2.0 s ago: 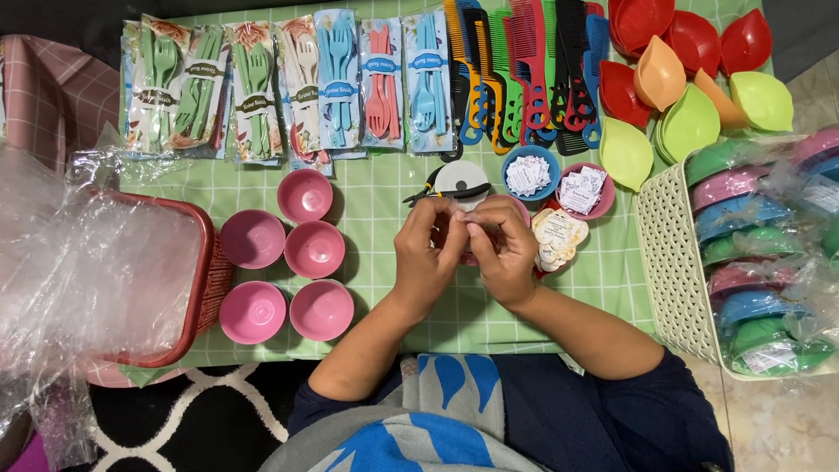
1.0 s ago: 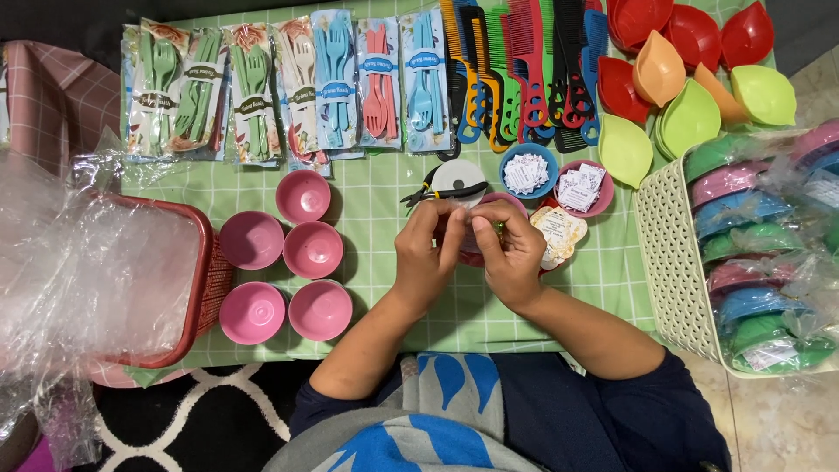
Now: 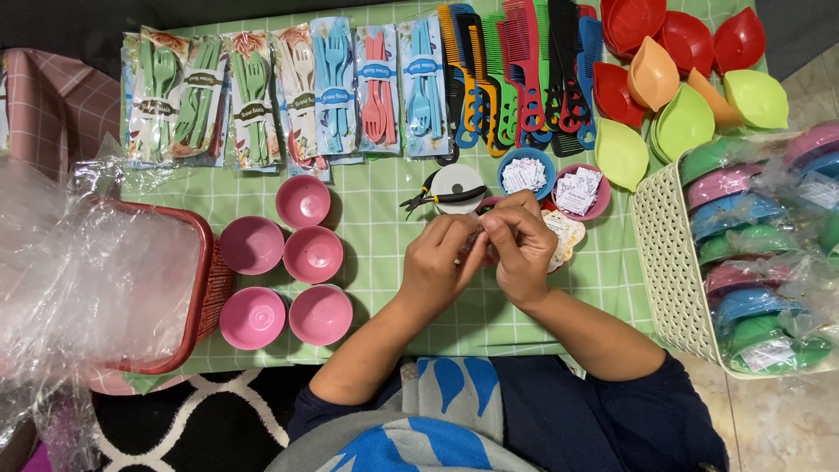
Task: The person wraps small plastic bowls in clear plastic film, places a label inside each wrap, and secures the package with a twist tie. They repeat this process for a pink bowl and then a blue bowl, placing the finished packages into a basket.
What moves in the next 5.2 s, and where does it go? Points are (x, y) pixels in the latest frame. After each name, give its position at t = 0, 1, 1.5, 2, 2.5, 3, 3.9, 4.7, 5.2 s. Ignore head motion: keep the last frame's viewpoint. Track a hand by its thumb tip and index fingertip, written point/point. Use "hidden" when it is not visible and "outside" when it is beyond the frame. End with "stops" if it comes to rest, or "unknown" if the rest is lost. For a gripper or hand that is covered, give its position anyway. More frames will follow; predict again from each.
pink bowl in clear plastic wrap with label: (477, 249) (461, 244) (470, 240) (470, 244) (468, 240) (468, 234) (481, 269) (451, 237) (451, 239)
left hand: (484, 232)/(479, 231) (451, 214)/(456, 218) (464, 219)/(468, 211) (473, 222)/(466, 217) (458, 219)/(458, 224) (447, 211)/(454, 222) (481, 238)/(495, 229) (415, 204)/(432, 211) (415, 204)/(433, 214)
right hand: (490, 215)/(482, 219) (466, 227)/(463, 223) (481, 221)/(471, 214) (487, 225)/(466, 207) (466, 227)/(469, 226) (455, 228)/(458, 223) (483, 222)/(482, 215) (446, 234)/(457, 197) (446, 233)/(458, 198)

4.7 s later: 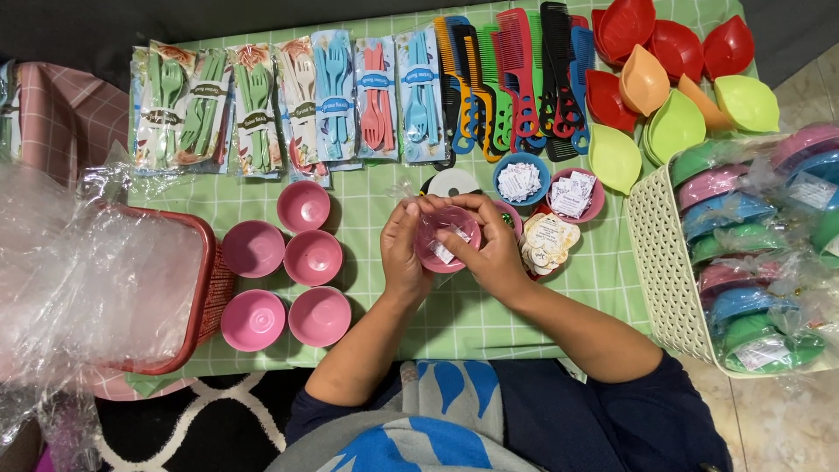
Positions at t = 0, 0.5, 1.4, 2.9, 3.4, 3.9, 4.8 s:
pink bowl in clear plastic wrap with label: (447, 239) (447, 240) (449, 241) (426, 228) (427, 229) (435, 234) (465, 257)
left hand: (411, 207)/(428, 214) (411, 207)/(429, 216) (415, 208)/(431, 217) (381, 201)/(399, 206) (382, 205)/(400, 212) (395, 207)/(415, 215) (476, 226)/(487, 238)
right hand: (443, 235)/(453, 199) (442, 234)/(453, 201) (442, 236)/(453, 202) (432, 255)/(445, 207) (513, 205)/(508, 196) (493, 229)/(490, 224) (500, 227)/(491, 225)

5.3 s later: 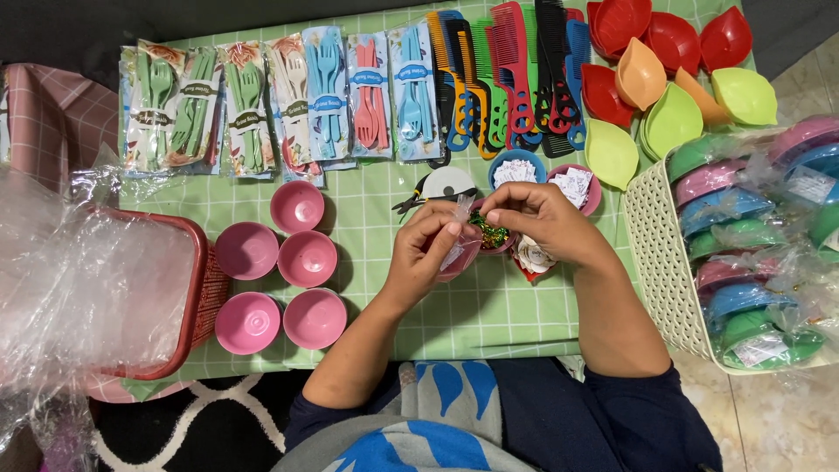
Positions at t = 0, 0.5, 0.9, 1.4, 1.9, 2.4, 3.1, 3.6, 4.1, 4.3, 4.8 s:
pink bowl in clear plastic wrap with label: (455, 252) (433, 236) (446, 243) (482, 263) (498, 260) (493, 261) (488, 244) (485, 242) (478, 250) (479, 255) (484, 267)
green metallic twist tie: (480, 218) (468, 220) (506, 216) (475, 234) (481, 233) (480, 232) (466, 216) (463, 214) (464, 220) (469, 229) (471, 236)
left hand: (456, 224)/(472, 234) (444, 214)/(456, 220) (447, 217)/(462, 217) (476, 229)/(476, 242) (483, 241)/(482, 242) (476, 241)/(476, 232) (464, 230)/(463, 218) (461, 227)/(464, 218) (455, 228)/(465, 221) (458, 232)/(469, 226) (468, 237)/(454, 217)
right hand: (487, 216)/(480, 216) (469, 222)/(470, 220) (507, 215)/(509, 215) (484, 236)/(485, 235) (489, 230)/(488, 227) (484, 231)/(484, 226) (471, 217)/(472, 211) (470, 214)/(467, 211) (472, 219)/(461, 213) (477, 230)/(465, 223) (476, 237)/(470, 236)

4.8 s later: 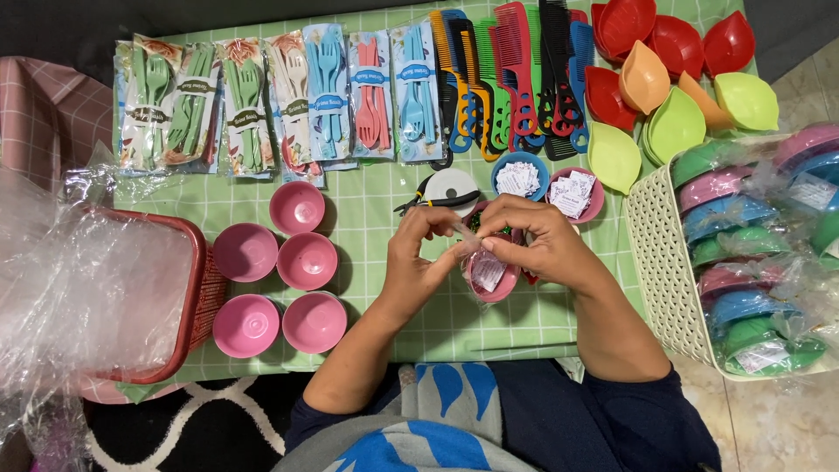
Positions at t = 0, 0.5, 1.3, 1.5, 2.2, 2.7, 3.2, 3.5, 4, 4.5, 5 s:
pink bowl in clear plastic wrap with label: (490, 273) (479, 262) (475, 281) (473, 265) (452, 254) (458, 250) (456, 251) (458, 251) (448, 245) (630, 284) outside
green metallic twist tie: (477, 241) (470, 231) (469, 239) (485, 237) hidden hidden hidden hidden hidden (745, 327) outside
left hand: (474, 242)/(461, 222) (467, 234)/(467, 226) (489, 252)/(480, 223) (485, 246)/(473, 220) (440, 225)/(442, 217) (443, 230)/(448, 207) (444, 227)/(451, 209) (443, 228)/(450, 210) (429, 228)/(437, 209) (437, 273)/(444, 217) (471, 262)/(472, 226)
right hand: (482, 242)/(476, 241) (475, 233)/(468, 227) (473, 231)/(473, 213) (487, 220)/(492, 213) (454, 241)/(458, 185) (466, 220)/(452, 206) (463, 221)/(450, 211) (463, 221)/(449, 213) (466, 218)/(464, 209) (662, 287)/(657, 273) outside

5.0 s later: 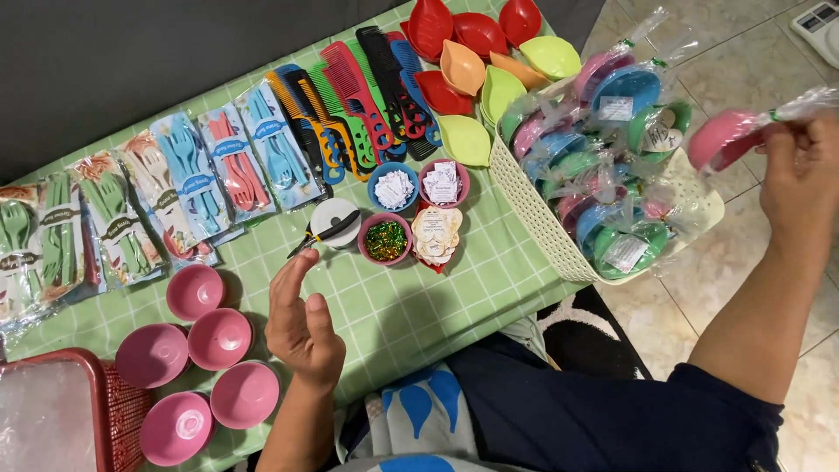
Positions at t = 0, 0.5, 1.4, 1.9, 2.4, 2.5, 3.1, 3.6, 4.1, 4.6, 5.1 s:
pink bowl in clear plastic wrap with label: (725, 140) (694, 148) (676, 133) (640, 190) (640, 190) (640, 190) hidden hidden hidden hidden hidden
green metallic twist tie: (776, 115) hidden hidden (686, 116) hidden hidden hidden hidden hidden hidden hidden
small pink plastic bowl: (245, 395) (245, 395) (245, 395) (245, 395) (245, 395) (245, 395) (245, 395) (233, 409) (176, 385) (179, 368) (181, 368)
left hand: (313, 297)/(303, 264) (323, 288)/(319, 258) (307, 295)/(314, 271) (310, 298)/(319, 275) (365, 361)/(379, 344) (304, 381)/(315, 359) (215, 430)/(164, 418) (270, 419)/(204, 388) (229, 390)/(135, 370) (214, 375)/(118, 359) outside
right hand: (778, 130)/(776, 128) (707, 138)/(732, 114) (618, 140)/(724, 92) unknown

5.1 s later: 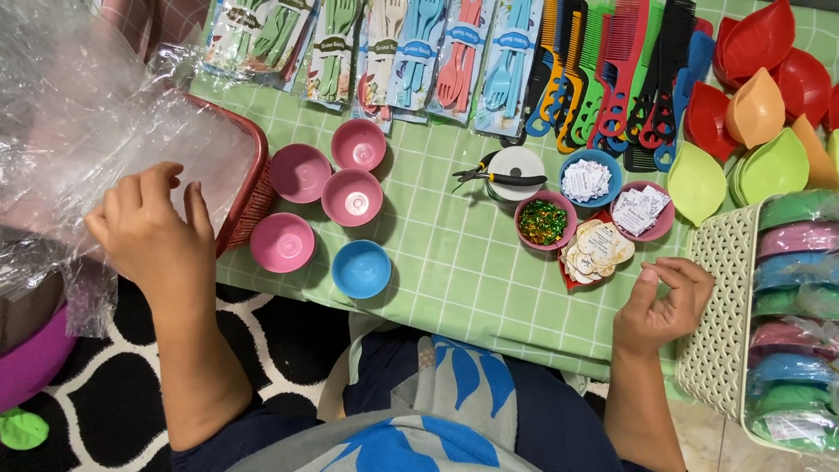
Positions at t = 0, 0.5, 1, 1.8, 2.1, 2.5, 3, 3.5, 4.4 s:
small blue plastic bowl: (361, 269) (361, 269) (361, 269) (361, 269) (361, 269) (361, 269) (366, 266) (379, 140) (534, 126)
clear plastic bag: hidden (336, 172) (518, 239) (517, 255) (522, 260) (502, 245) (394, 197) (325, 216) (457, 216)
left hand: (193, 184)/(176, 171) (325, 209)/(288, 202) (481, 240)/(459, 226) (451, 221)/(457, 227) (466, 241)/(465, 243) (469, 242)/(475, 235) (371, 201)/(371, 204) (290, 223)/(288, 221) (444, 211)/(443, 215)
right hand: (655, 269)/(649, 267) (640, 269)/(639, 268) (575, 227)/(586, 219) (586, 231)/(594, 236) (585, 232)/(591, 238) (531, 237)/(527, 241) (375, 253)/(388, 243) (399, 131)/(408, 123) (583, 113)/(585, 116)

